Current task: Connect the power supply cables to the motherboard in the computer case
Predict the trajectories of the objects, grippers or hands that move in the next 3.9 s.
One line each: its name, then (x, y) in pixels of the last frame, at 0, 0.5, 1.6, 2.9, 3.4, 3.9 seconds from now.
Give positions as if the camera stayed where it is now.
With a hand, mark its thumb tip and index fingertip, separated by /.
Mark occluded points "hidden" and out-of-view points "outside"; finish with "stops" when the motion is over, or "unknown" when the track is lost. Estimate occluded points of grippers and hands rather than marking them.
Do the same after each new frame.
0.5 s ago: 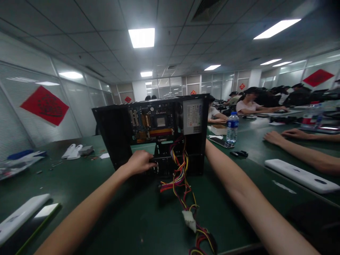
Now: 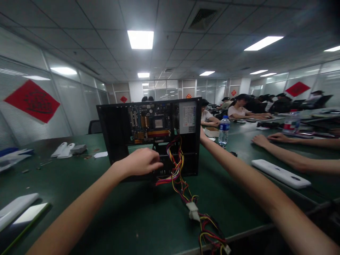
thick multicolored motherboard power cable: (170, 177) (155, 151) (148, 139) (151, 120) (149, 121) (163, 138)
red, yellow and black wires with Molex plugs: (195, 211) (177, 210) (169, 212) (175, 146) hidden hidden
left hand: (161, 168)/(157, 166) (148, 156)/(152, 160) (135, 143)/(140, 141) (139, 122)/(146, 121) (140, 125)/(146, 124) (154, 137)/(161, 136)

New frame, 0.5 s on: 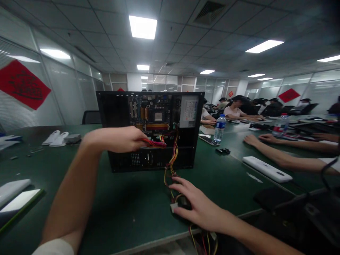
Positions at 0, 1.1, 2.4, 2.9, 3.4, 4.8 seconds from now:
thick multicolored motherboard power cable: (155, 142) (147, 131) (152, 111) (150, 113) (163, 130) (161, 141)
red, yellow and black wires with Molex plugs: (175, 196) (167, 199) (173, 139) hidden hidden hidden
left hand: (148, 146)/(151, 151) (135, 133)/(140, 132) (141, 112)/(147, 112) (141, 116)/(146, 116) (156, 127)/(162, 127) (156, 152)/(156, 149)
right hand: (178, 209)/(171, 190) outside/(159, 226) (178, 149)/(177, 148) (159, 144)/(164, 147) (151, 122)/(146, 121) (162, 150)/(164, 149)

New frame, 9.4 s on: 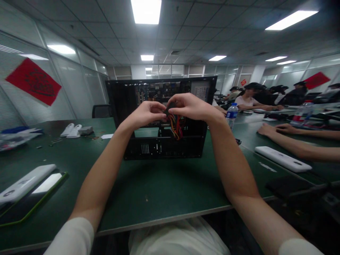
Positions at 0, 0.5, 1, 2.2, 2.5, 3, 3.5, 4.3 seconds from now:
thick multicolored motherboard power cable: (175, 125) (172, 120) (171, 122) (164, 126) (164, 126) (163, 130) stops
left hand: (168, 118)/(168, 112) (167, 112)/(166, 106) (165, 111)/(165, 106) (159, 119)/(164, 117) (159, 118)/(163, 116) (159, 126)/(162, 126) stops
right hand: (168, 113)/(165, 109) (166, 106)/(163, 104) (164, 108)/(162, 106) (170, 118)/(166, 117) (170, 121)/(168, 120) (168, 129)/(169, 128) (171, 129)/(170, 129) (170, 127)/(169, 127)

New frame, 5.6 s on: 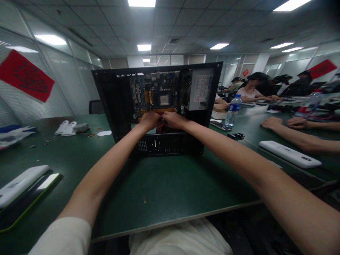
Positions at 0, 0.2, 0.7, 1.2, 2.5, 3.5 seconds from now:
right hand: (165, 124)/(162, 120) (165, 124)/(162, 120) (165, 123)/(162, 119) (165, 124)/(161, 119) (165, 124)/(163, 120) (171, 120)/(169, 120)

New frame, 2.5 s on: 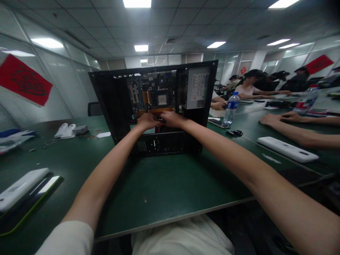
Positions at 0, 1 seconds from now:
right hand: (164, 123)/(161, 119) (170, 119)/(168, 120)

